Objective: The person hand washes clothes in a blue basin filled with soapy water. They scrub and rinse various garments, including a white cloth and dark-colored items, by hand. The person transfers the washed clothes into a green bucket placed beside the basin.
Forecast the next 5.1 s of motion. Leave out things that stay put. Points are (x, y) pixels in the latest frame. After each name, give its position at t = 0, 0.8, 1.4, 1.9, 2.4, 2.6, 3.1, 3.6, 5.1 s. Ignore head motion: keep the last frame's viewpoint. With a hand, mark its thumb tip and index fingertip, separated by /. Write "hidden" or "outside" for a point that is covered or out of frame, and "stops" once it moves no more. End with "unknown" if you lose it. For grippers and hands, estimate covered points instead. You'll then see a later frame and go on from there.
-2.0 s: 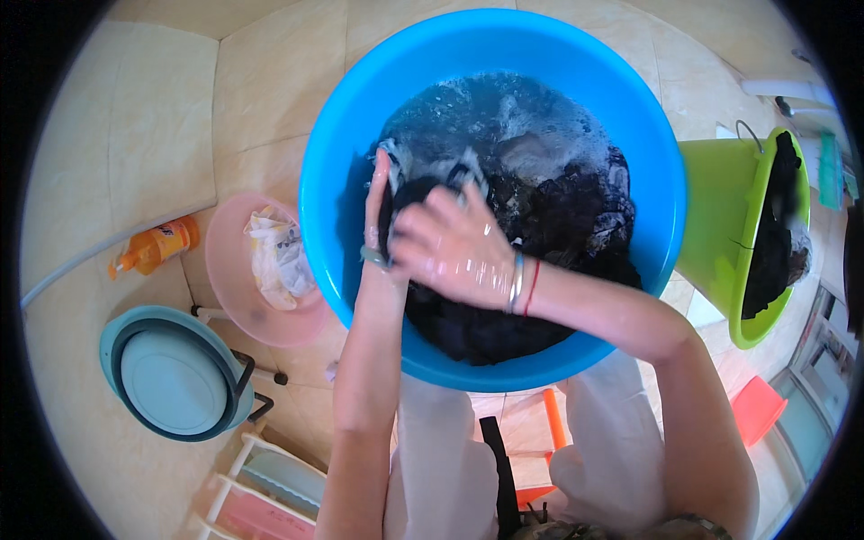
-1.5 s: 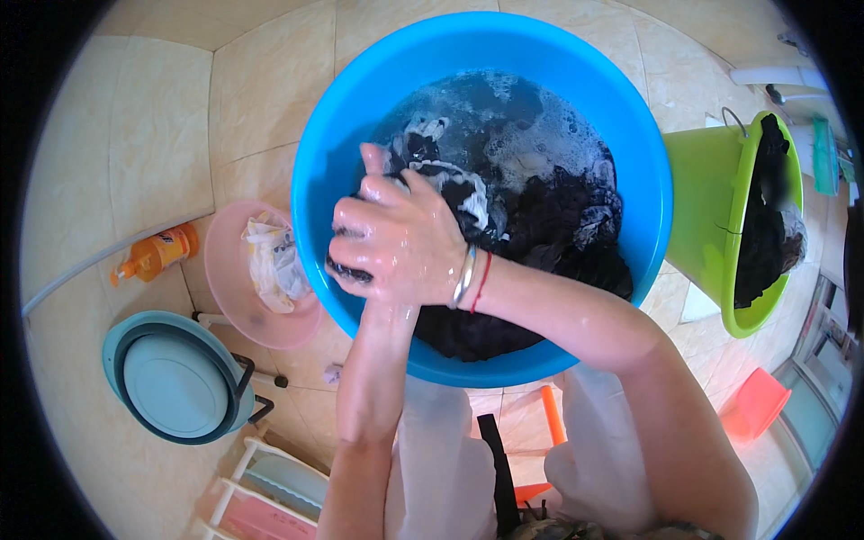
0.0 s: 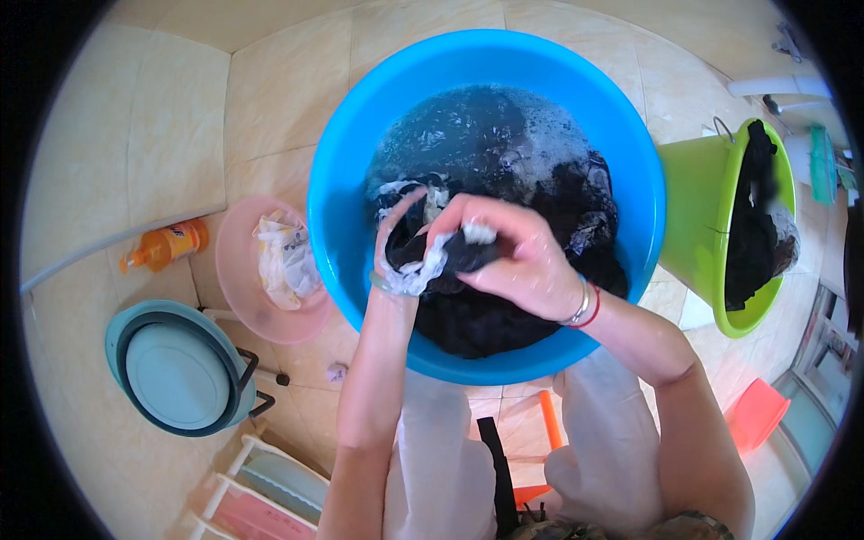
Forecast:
black garment with white lace trim: (435, 243) (471, 205) (451, 201) (507, 257) (485, 288) (488, 291) (487, 293) (482, 272) (759, 220)
left hand: (403, 202)/(429, 194) (414, 182)/(423, 152) (476, 200)/(450, 192) (527, 292)/(552, 277) (529, 346)/(534, 344) (534, 339)/(532, 334) (520, 327)/(517, 316) (504, 303)/(507, 295) (735, 273)/(771, 232)
right hand: (460, 266)/(446, 239) (489, 155)/(492, 137) (495, 151)/(463, 153) (496, 214)/(455, 196) (437, 237)/(447, 275) (428, 243)/(451, 282) (435, 240)/(463, 278) (441, 209)/(453, 246) (771, 247)/(773, 215)

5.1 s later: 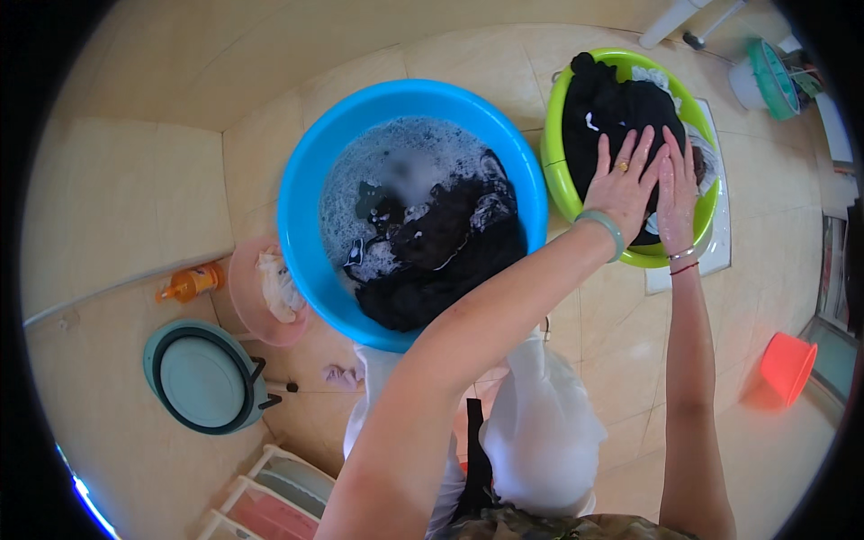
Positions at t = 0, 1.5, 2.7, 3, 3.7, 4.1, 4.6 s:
dark brown garment with white piping: (439, 229) (376, 181) (390, 215) (382, 194) (389, 179) (383, 192) (363, 199)
left hand: (644, 204)/(661, 147) (374, 203)/(348, 177) (351, 194)/(371, 188) (341, 193)/(352, 182) (362, 198)/(364, 209) (329, 197)/(347, 183) (346, 205)/(337, 178)
right hand: (664, 161)/(663, 131) (386, 192)/(374, 164) (373, 167)/(384, 170) (378, 200)/(389, 206) (400, 134)/(372, 142) (444, 163)/(448, 163) (386, 184)/(388, 177)

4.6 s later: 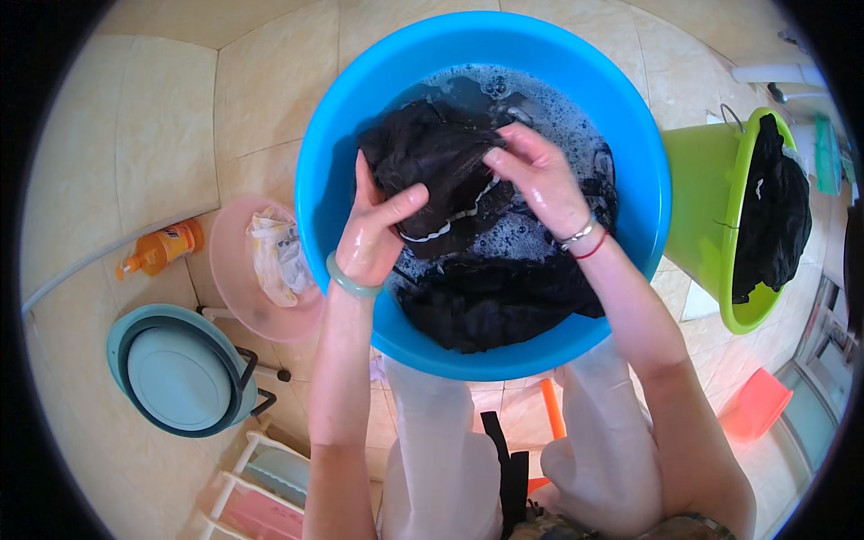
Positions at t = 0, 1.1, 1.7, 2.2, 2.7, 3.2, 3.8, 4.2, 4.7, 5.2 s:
dark brown garment with white piping: (435, 173) (488, 182) (504, 176) (518, 184) (440, 190) (427, 172) (432, 168) (437, 217) (436, 192) (424, 172)
left hand: (420, 184)/(396, 132) (519, 249)/(490, 158) (558, 239)/(568, 176) (506, 243)/(490, 185) (351, 199)/(356, 187) (419, 212)/(354, 178) (387, 165)/(377, 149) (410, 178)/(450, 178) (386, 168)/(409, 155) (380, 173)/(409, 157)
right hand: (481, 160)/(478, 148) (473, 209)/(458, 178) (517, 164)/(487, 146) (501, 184)/(485, 177) (554, 147)/(544, 133) (452, 162)/(432, 106) (419, 153)/(423, 130) (379, 306)/(391, 293) (431, 135)/(435, 127) (437, 159)/(439, 134)

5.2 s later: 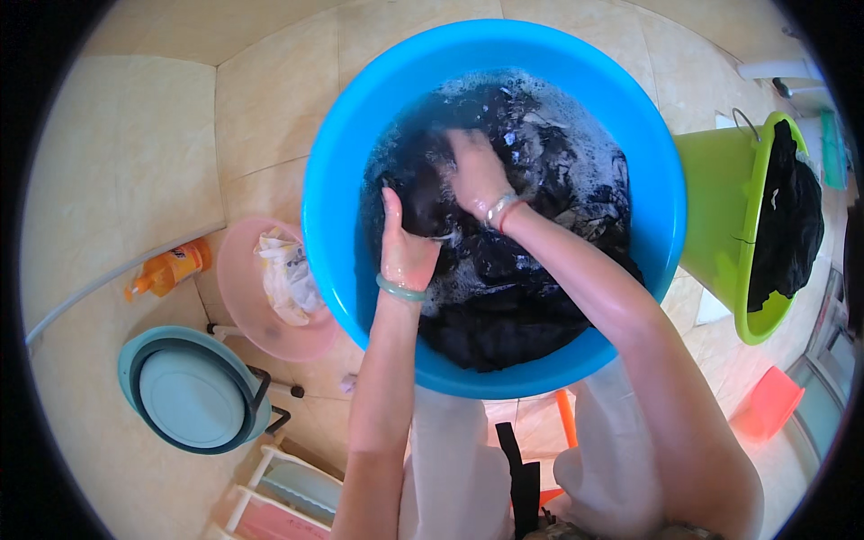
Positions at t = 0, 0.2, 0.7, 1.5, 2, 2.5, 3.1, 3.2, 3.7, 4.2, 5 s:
dark brown garment with white piping: (429, 189) (393, 220) (401, 211) (436, 205) (423, 235) (451, 241) (434, 207) (414, 203) (412, 232) (465, 246) (500, 236)
left hand: (385, 192)/(414, 174) (371, 215)/(401, 185) (379, 213)/(407, 189) (405, 203)/(402, 177) (372, 194)/(415, 168) (387, 209)/(411, 187) (388, 196)/(399, 177) (382, 191)/(409, 170) (387, 201)/(415, 181) (389, 203)/(412, 191) (479, 272)/(461, 216)
right hand: (442, 174)/(444, 148) (409, 287)/(406, 264) (363, 281)/(390, 267) (448, 175)/(454, 166) (381, 354)/(388, 341) (414, 175)/(423, 177) (442, 184)/(448, 164) (420, 226)/(427, 207) (366, 333)/(378, 322) (451, 167)/(461, 172) (513, 222)/(498, 196)

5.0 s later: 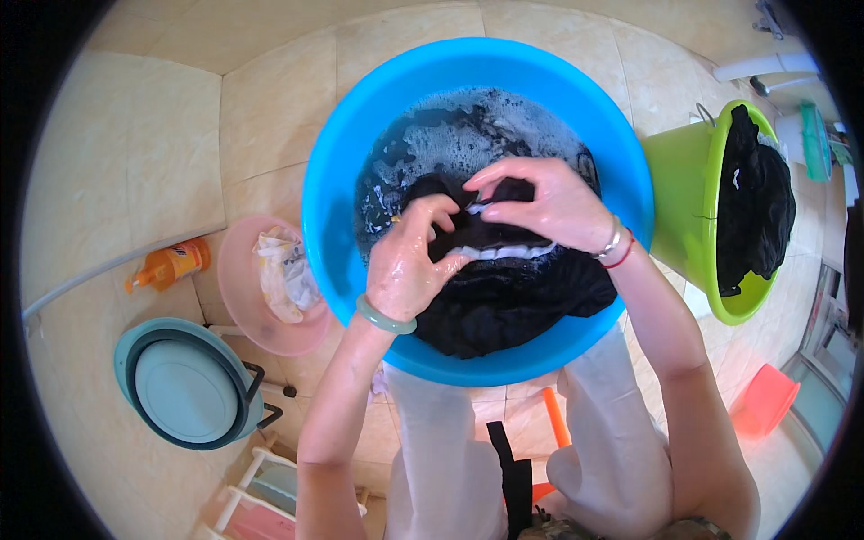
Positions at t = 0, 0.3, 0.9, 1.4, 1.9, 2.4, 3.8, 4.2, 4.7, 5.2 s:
dark brown garment with white piping: (479, 223) (505, 206) (465, 247) (455, 240) (410, 264) (366, 219) (389, 256) (391, 240) (422, 197) (400, 207)
left hand: (462, 258)/(445, 206) (428, 291)/(421, 259) (427, 304)/(424, 280) (392, 275)/(378, 271) (387, 284)/(344, 220) (293, 305)/(244, 222) (366, 184)/(398, 166) (374, 199)/(397, 180) (370, 198)/(377, 195) (372, 188)/(402, 174)
right hand: (489, 207)/(476, 187) (577, 157)/(571, 149) (497, 228)/(506, 206) (504, 209)/(513, 199) (467, 299)/(438, 260) (442, 174)/(448, 136) (387, 351)/(345, 321) (363, 300)/(365, 276) (441, 156)/(452, 152) (396, 256)/(395, 242)

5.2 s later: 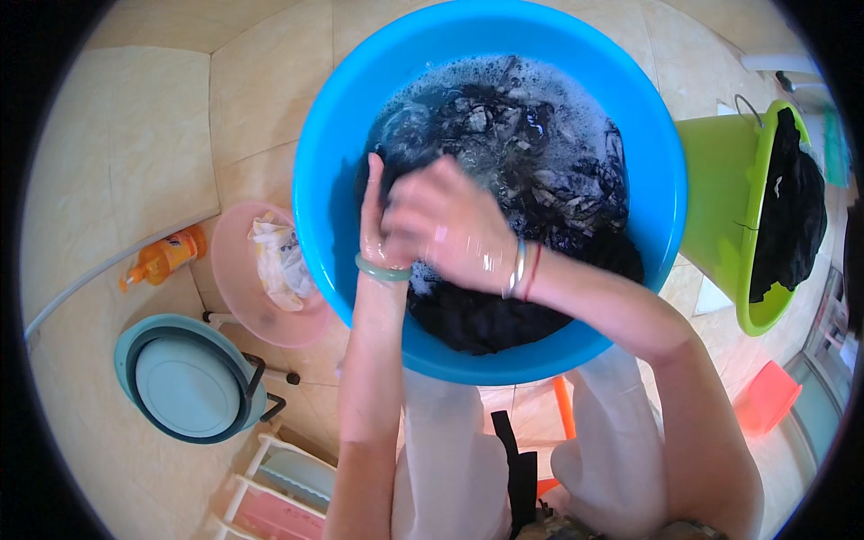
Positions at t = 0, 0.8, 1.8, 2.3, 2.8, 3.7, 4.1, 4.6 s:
dark brown garment with white piping: (408, 189) (449, 204) (469, 201) (493, 199) (477, 213) (511, 273) (479, 210) (600, 193)
left hand: (375, 168)/(410, 152) (397, 175)/(417, 166) (428, 200)/(454, 174) (406, 202)/(475, 181) (457, 179)/(429, 167) (527, 315)/(542, 306) (433, 202)/(435, 174) (446, 175)/(460, 149)
right hand: (403, 246)/(402, 230) (436, 143)/(446, 144) (488, 162)/(490, 121) (503, 152)/(510, 134) (520, 149)/(500, 127) (481, 206)/(467, 212) (520, 154)/(490, 154) (686, 198)/(670, 161)

